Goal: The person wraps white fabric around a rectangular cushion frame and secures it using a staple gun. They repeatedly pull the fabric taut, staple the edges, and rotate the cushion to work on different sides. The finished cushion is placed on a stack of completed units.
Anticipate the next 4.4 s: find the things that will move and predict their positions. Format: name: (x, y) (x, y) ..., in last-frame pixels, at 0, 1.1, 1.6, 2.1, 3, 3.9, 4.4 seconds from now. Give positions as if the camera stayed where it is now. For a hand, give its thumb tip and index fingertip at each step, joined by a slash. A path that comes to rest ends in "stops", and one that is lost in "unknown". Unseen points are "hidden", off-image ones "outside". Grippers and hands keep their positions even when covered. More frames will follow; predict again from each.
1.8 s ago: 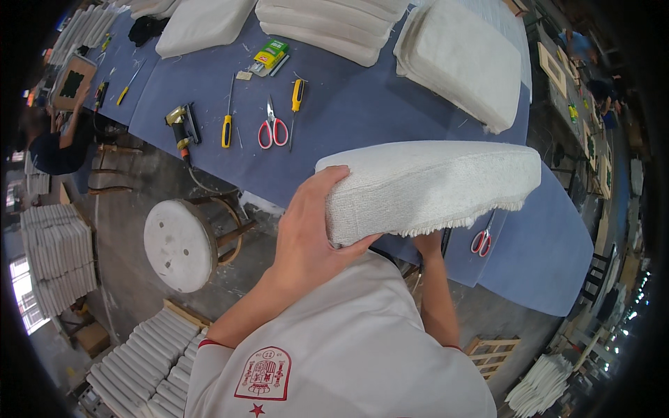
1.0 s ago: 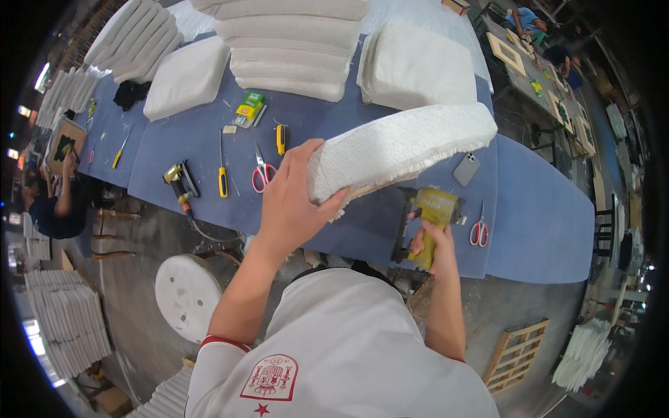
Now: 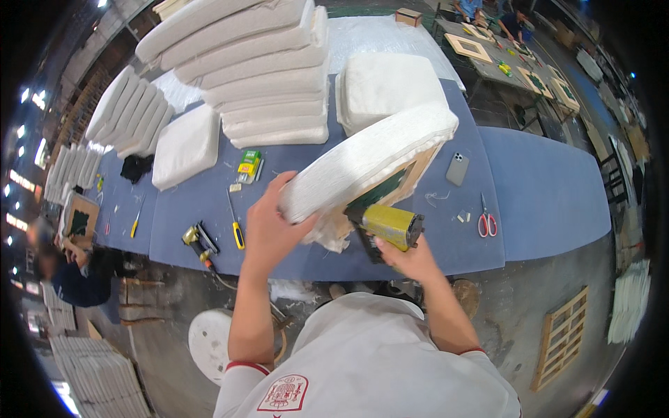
white fabric-covered cushion with wooden frame: (368, 172) (367, 204) (362, 222) (384, 201) (352, 187) (378, 181) (412, 189)
yellow pneumatic staple gun: (387, 225) (451, 181) (451, 181) (440, 212) (455, 172) (469, 178) (476, 216)
left hand: (311, 216)/(290, 174) (428, 195)/(411, 163) (429, 215)/(420, 173) (424, 201)/(423, 160) (390, 160)/(413, 128) (425, 132)/(403, 123) (448, 209)/(431, 166)
right hand: (375, 246)/(375, 227) (418, 227)/(411, 224) (411, 243)/(408, 227) (421, 245)/(433, 225) (409, 198)/(413, 191) (436, 201)/(439, 193) (440, 263)/(445, 251)

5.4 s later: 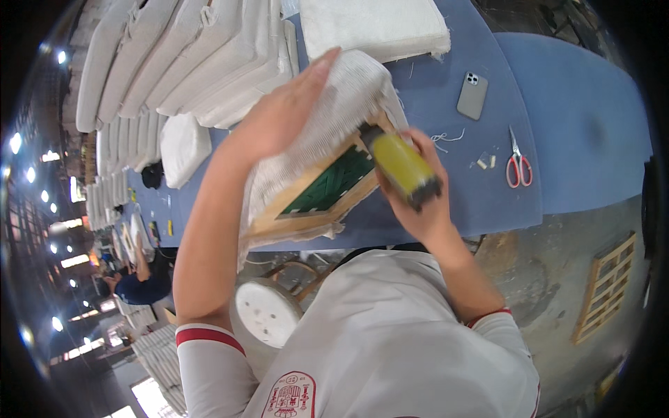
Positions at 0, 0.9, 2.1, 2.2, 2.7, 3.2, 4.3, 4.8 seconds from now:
white fabric-covered cushion with wooden frame: (319, 162) (311, 164) (310, 157) (308, 156) (305, 155) (301, 159) (303, 161) (292, 156)
yellow pneumatic staple gun: (400, 165) (378, 130) (329, 138) (322, 146) (316, 158) (304, 168) (287, 190) (273, 208)
left hand: (330, 77)/(332, 55) (316, 103)/(339, 52) (285, 113)/(301, 61) (284, 116)/(303, 62) (273, 103)/(279, 67) (273, 134)/(283, 83) (260, 148)/(270, 98) (246, 136)/(251, 94)
right hand: (384, 169)/(394, 145) (351, 140)/(362, 95) (317, 145)/(323, 103) (315, 149)/(321, 108) (312, 158)/(318, 119) (304, 165)/(308, 128) (291, 178)/(292, 141) (287, 189)/(285, 151)

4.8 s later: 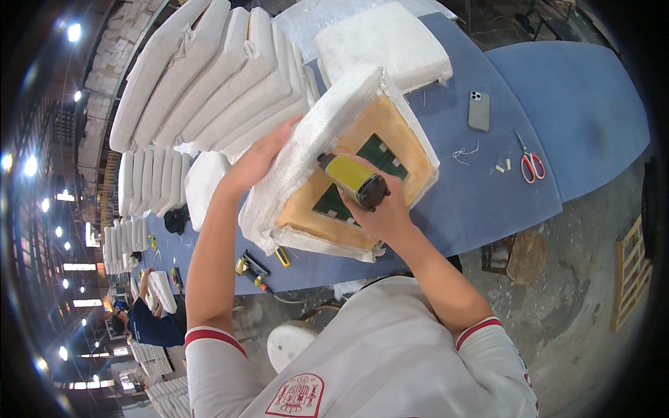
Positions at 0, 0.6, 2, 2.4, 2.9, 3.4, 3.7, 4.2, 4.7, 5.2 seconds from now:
white fabric-covered cushion with wooden frame: (343, 167) (347, 172) (343, 176) (332, 177) (334, 172) (333, 169) (329, 174) (326, 180) stops
yellow pneumatic staple gun: (353, 180) (348, 188) (329, 215) (324, 216) (320, 225) (306, 235) (315, 230) (309, 244) (302, 251) (336, 249)
left hand: (301, 148)/(302, 113) (309, 173)/(318, 131) (294, 196)/(317, 142) (276, 171)/(279, 144) (287, 201)/(296, 159) (278, 215)/(294, 155) (265, 193)/(267, 163) (277, 217)/(276, 170) (276, 223)/(279, 171) (285, 242)/(268, 181)
right hand: (343, 194)/(342, 155) (338, 201)/(339, 161) (327, 223)/(321, 185) (323, 223)/(318, 186) (318, 233)/(312, 196) (310, 244)/(298, 205) (313, 239)/(306, 204) (307, 250)/(301, 213) (307, 254)/(294, 219) (338, 261)/(326, 230)

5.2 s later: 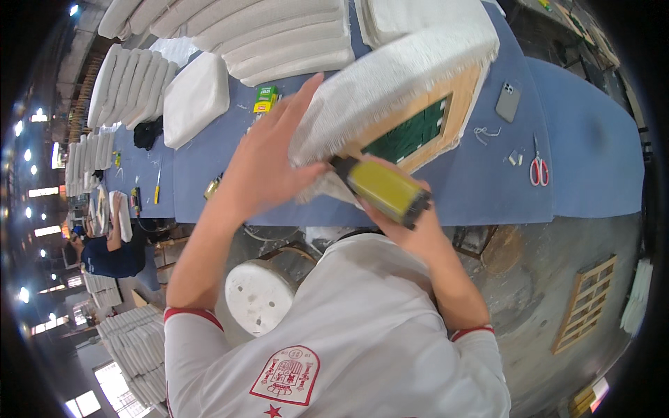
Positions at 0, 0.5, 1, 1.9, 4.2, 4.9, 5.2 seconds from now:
white fabric-covered cushion with wooden frame: (395, 104) (443, 153) (474, 155) (443, 150) (476, 85) (484, 139) (478, 142)
yellow pneumatic staple gun: (384, 189) (499, 193) (492, 203) stops
left hand: (311, 166)/(317, 82) (386, 243)/(358, 166) (407, 227)/(398, 175) (410, 128)/(409, 113) (495, 90)/(486, 41) (524, 184)/(534, 131) (516, 178)/(524, 122)
right hand: (369, 204)/(367, 163) (493, 191)/(500, 165) (554, 129)/(543, 103) (425, 227)/(406, 188) (465, 137)/(465, 104) (508, 171)/(519, 166) (497, 194)/(507, 184)

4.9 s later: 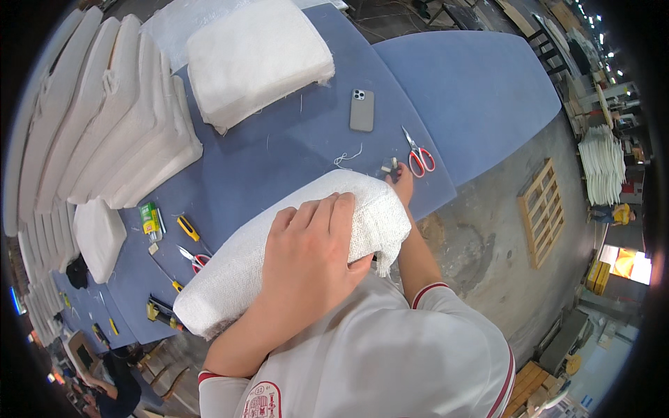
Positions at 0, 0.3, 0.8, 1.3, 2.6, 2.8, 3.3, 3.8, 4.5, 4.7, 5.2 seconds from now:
white fabric-covered cushion with wooden frame: (293, 246) (283, 258) (285, 241) (299, 216) (275, 234) (271, 221) (277, 208) (287, 201) (228, 215) (232, 243) (232, 266)
yellow pneumatic staple gun: (393, 173) (393, 173) (393, 173) (393, 173) (374, 224) (397, 233) (362, 231) (338, 212) (351, 239) stops
left hand: (361, 254)/(349, 200) (345, 259)/(327, 208) (355, 201)/(336, 158) (351, 211)/(336, 154) (346, 210)/(322, 160) (337, 190)/(315, 145) (310, 185)/(305, 128) (305, 173)/(304, 120) (195, 280)/(152, 245) (187, 309)/(182, 269) (240, 321)/(199, 280)
right hand: (388, 175)/(399, 164) (384, 206)/(390, 192) (349, 252)/(338, 232) (347, 240)/(335, 197) (368, 228)/(370, 213) (373, 251)/(372, 232) (350, 239)/(354, 219) (332, 236)/(341, 198) (307, 251)/(300, 241) (246, 305)/(243, 299) (253, 313)/(241, 288)

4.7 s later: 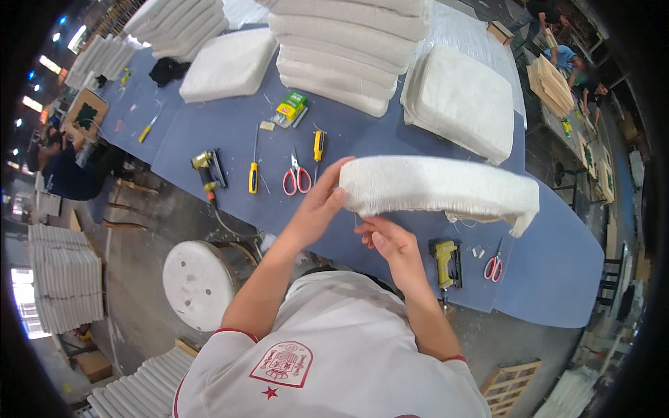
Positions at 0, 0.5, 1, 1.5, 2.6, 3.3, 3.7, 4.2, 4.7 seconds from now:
white fabric-covered cushion with wooden frame: (439, 190) (418, 202) (421, 198) (428, 215) (424, 211) (427, 209) (413, 192) (402, 157) (403, 156)
yellow pneumatic staple gun: (446, 263) (446, 263) (446, 263) (446, 263) (446, 263) (446, 263) (445, 258) (379, 231) (329, 221)
left hand: (343, 187)/(350, 160) (374, 240)/(363, 182) (369, 234)/(359, 176) (371, 244)/(360, 184) (368, 241)/(363, 189) (371, 238)/(361, 184) (358, 226)/(336, 177) (337, 173)/(318, 136) (327, 175)/(320, 136)
right hand: (372, 236)/(363, 230) (375, 246)/(379, 221) (366, 242)/(365, 216) (378, 261)/(380, 241) (364, 251)/(359, 236) (402, 258)/(408, 244) (437, 272)/(456, 256) (362, 242)/(368, 229) (330, 227)/(338, 210)

